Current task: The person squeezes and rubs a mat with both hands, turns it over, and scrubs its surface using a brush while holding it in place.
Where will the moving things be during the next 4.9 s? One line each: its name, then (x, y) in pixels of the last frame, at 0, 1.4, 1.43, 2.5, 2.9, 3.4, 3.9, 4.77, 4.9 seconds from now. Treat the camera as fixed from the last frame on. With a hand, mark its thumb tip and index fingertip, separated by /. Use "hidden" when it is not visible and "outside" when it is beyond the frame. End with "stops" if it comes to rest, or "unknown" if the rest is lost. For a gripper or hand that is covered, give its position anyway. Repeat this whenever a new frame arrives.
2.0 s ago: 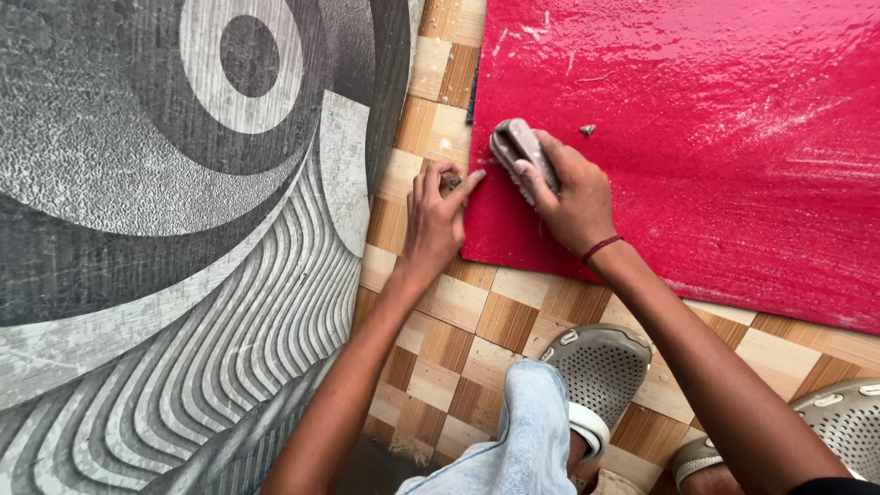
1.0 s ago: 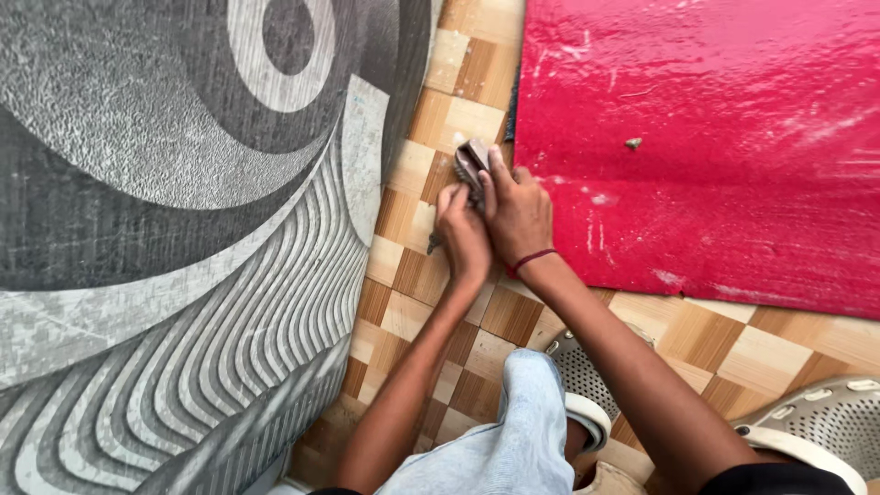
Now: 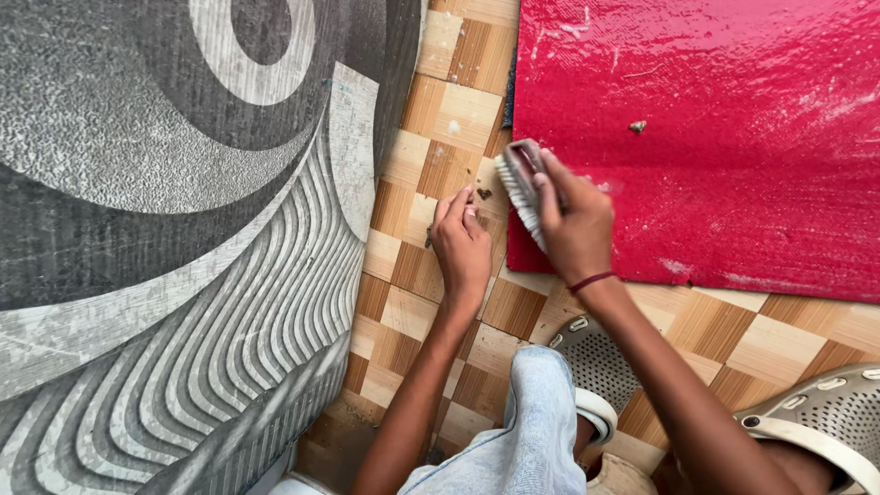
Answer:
grey scrub brush with white bristles: (528, 190) (599, 165) (627, 163) (773, 189) (840, 231) (701, 186) (787, 182) (541, 243) (520, 251)
left hand: (467, 211)/(467, 185) (531, 165)/(540, 155) (532, 165)/(538, 154) (672, 176)/(725, 147) (602, 106)/(617, 87) (609, 114)/(618, 92) (600, 113)/(613, 96) (603, 109)/(610, 101) (606, 116)/(612, 104)
right hand: (543, 178)/(546, 152) (592, 180)/(619, 135) (625, 174)/(660, 133) (756, 206)/(797, 175) outside/(833, 211) (680, 193)/(730, 159) (761, 197)/(801, 168) (550, 258)/(543, 229) (525, 263)/(514, 236)

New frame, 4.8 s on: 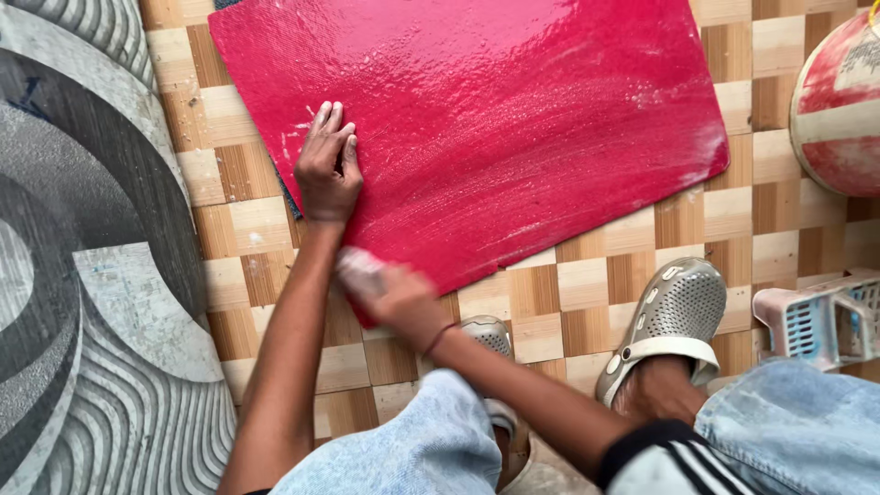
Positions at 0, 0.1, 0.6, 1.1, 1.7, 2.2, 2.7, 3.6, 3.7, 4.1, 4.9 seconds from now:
grey scrub brush with white bristles: (363, 278) (351, 295) (622, 174) (487, 158) (328, 104) outside (302, 11) outside (355, 31) (484, 205) (490, 294)
left hand: (347, 135)/(350, 124) (354, 139)/(353, 126) (354, 143)/(354, 129) (376, 168)/(365, 109) (362, 230)/(290, 92) (371, 208)/(260, 120) (378, 216)/(262, 129) (368, 234)/(264, 128) (366, 235)/(263, 127) (358, 234)/(263, 123) (354, 237)/(304, 101)
right hand: (380, 285)/(357, 266) (363, 301)/(335, 286) (604, 188)/(641, 158) (478, 179)/(505, 145) (339, 108)/(339, 75) outside (292, 19)/outside (324, 11)/outside (349, 45)/(373, 14) (501, 199)/(508, 193) (491, 292)/(490, 272)

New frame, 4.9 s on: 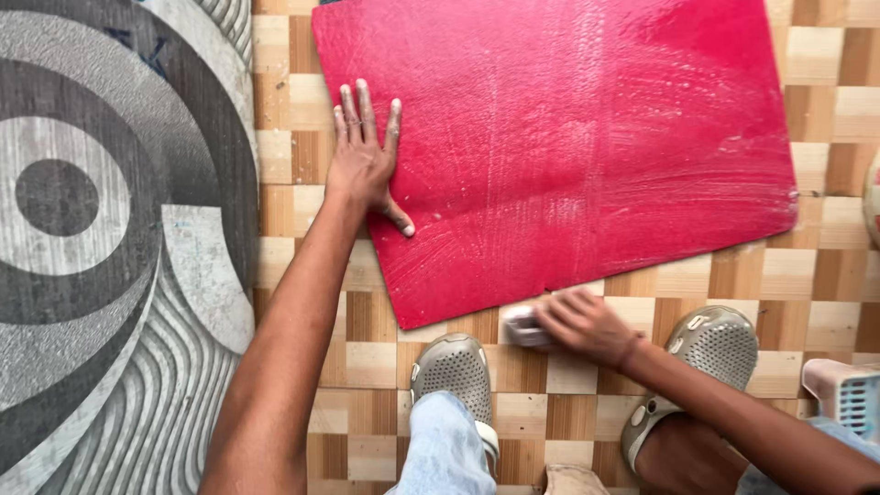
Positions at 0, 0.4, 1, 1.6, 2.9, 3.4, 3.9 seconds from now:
grey scrub brush with white bristles: (533, 326) (836, 157) (387, 278) (777, 184) (425, 274) (822, 172) (474, 87)
left hand: (410, 240)/(393, 101) (418, 227)/(415, 86) (403, 201)/(412, 97) (414, 229)/(410, 91) (412, 227)/(410, 91) (416, 240)/(412, 96) (403, 239)/(389, 102)
right hand: (534, 324)/(537, 303) (793, 159)/(847, 160) (364, 305)/(358, 281) (749, 175)/(819, 156) (420, 284)/(420, 249) (799, 154)/(834, 153) (460, 101)/(486, 65)

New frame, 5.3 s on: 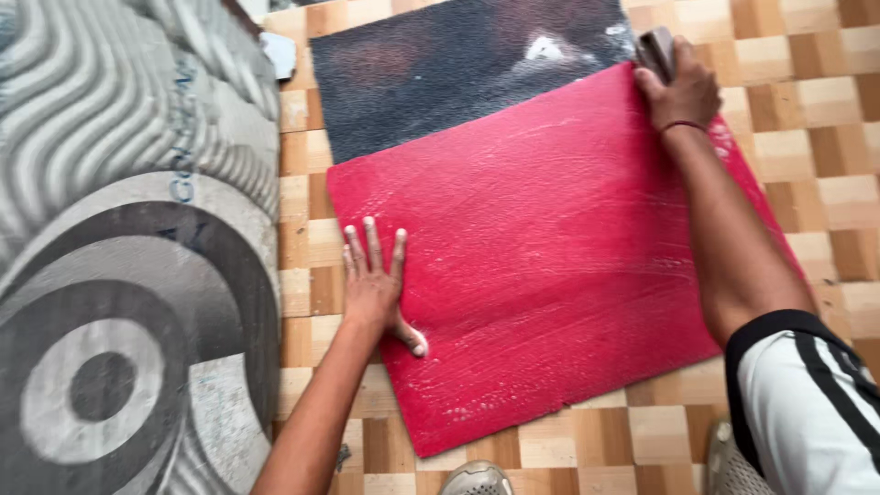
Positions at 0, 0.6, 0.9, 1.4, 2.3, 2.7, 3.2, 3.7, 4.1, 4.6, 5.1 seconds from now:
grey scrub brush with white bristles: (660, 60) (543, 124) (753, 90) (756, 268) (562, 329) (671, 290) (409, 394) (485, 230) (441, 339) (400, 290) (377, 448)
left hand: (419, 354)/(397, 228) (411, 354)/(390, 225) (421, 351)/(396, 223) (417, 350)/(400, 229) (402, 337)/(386, 218) (402, 341)/(382, 221) (374, 312)/(389, 242) (368, 277)/(377, 235) (368, 259)/(379, 234) (365, 248)/(375, 246) (361, 252)/(364, 207)
right hand: (627, 72)/(659, 50) (526, 128)/(542, 112) (725, 106)/(751, 76) (744, 284)/(754, 261) (545, 340)/(568, 310) (656, 299)/(699, 287) (426, 404)/(412, 372) (491, 246)/(497, 216) (459, 342)/(445, 319) (420, 291)/(402, 271) (399, 449)/(373, 428)

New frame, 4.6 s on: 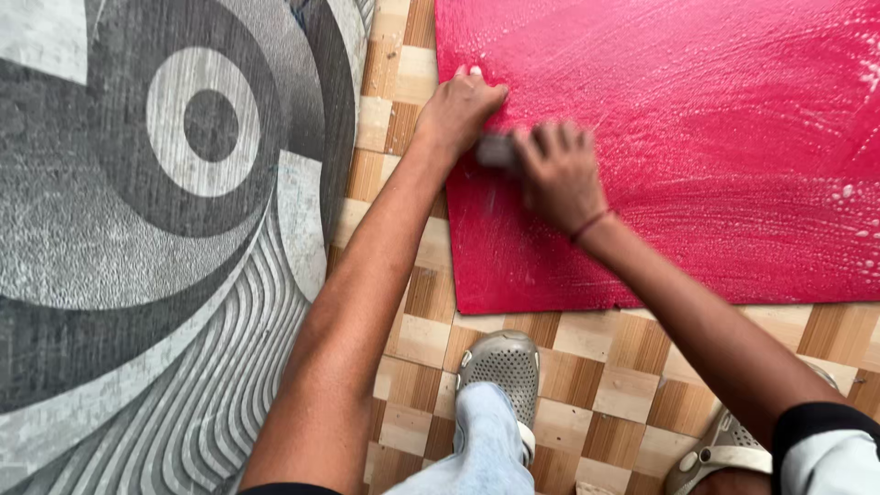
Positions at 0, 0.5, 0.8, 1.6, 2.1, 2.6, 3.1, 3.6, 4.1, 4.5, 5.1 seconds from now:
grey scrub brush with white bristles: (507, 151) (447, 295) (705, 197) (442, 280) outside (676, 204) (569, 181) outside (540, 10) outside outside
left hand: (471, 104)/(481, 106) (460, 111)/(481, 58) (455, 80)/(464, 73) (471, 76)/(468, 84) (477, 97)/(477, 91) (493, 79)/(491, 87) (473, 72)/(472, 85) (471, 69)/(485, 32) (449, 61)/(471, 32) (456, 102)/(469, 27) (463, 61)/(483, 31)
right hand: (525, 159)/(520, 130) (465, 303)/(448, 275) (684, 203)/(721, 189) (425, 294)/(437, 273) outside (663, 223)/(703, 199) (601, 196)/(596, 172) (845, 138)/outside (517, 34)/(554, 3) outside outside

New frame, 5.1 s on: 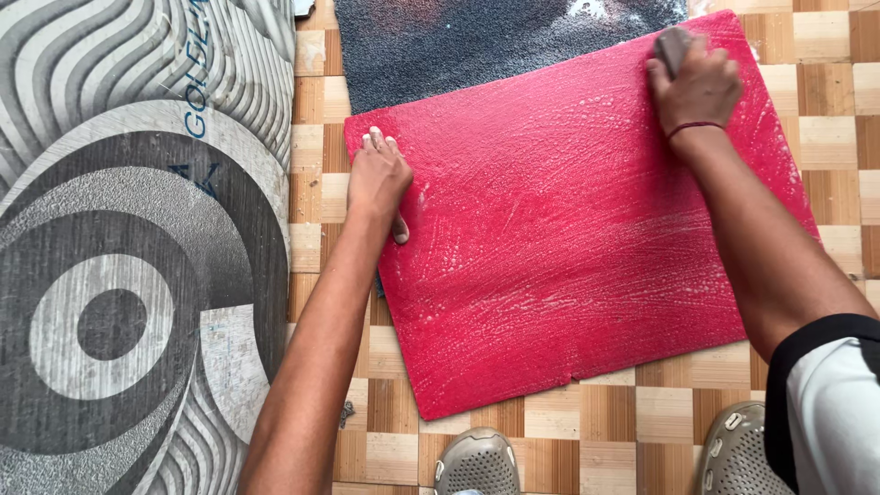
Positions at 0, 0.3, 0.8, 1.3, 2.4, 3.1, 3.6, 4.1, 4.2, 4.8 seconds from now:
grey scrub brush with white bristles: (677, 54) (514, 71) (481, 91) (473, 153) (475, 154) (742, 164) (705, 51) (436, 204) (485, 193) (548, 56)
left hand: (378, 169)/(391, 140) (380, 173)/(390, 138) (380, 164)/(390, 136) (380, 170)/(381, 146) (383, 159)/(384, 132) (384, 164)/(390, 132) (398, 181)/(404, 127) (380, 213)/(378, 144) (378, 168)/(382, 129) (415, 235)/(405, 139)
right hand: (652, 67)/(696, 55) (492, 94)/(526, 71) (461, 119)/(479, 80) (465, 176)/(469, 135) (467, 177)/(460, 131) (722, 148)/(757, 113) (681, 53)/(727, 32) (439, 218)/(428, 180) (497, 190)/(473, 174) (539, 72)/(548, 50)

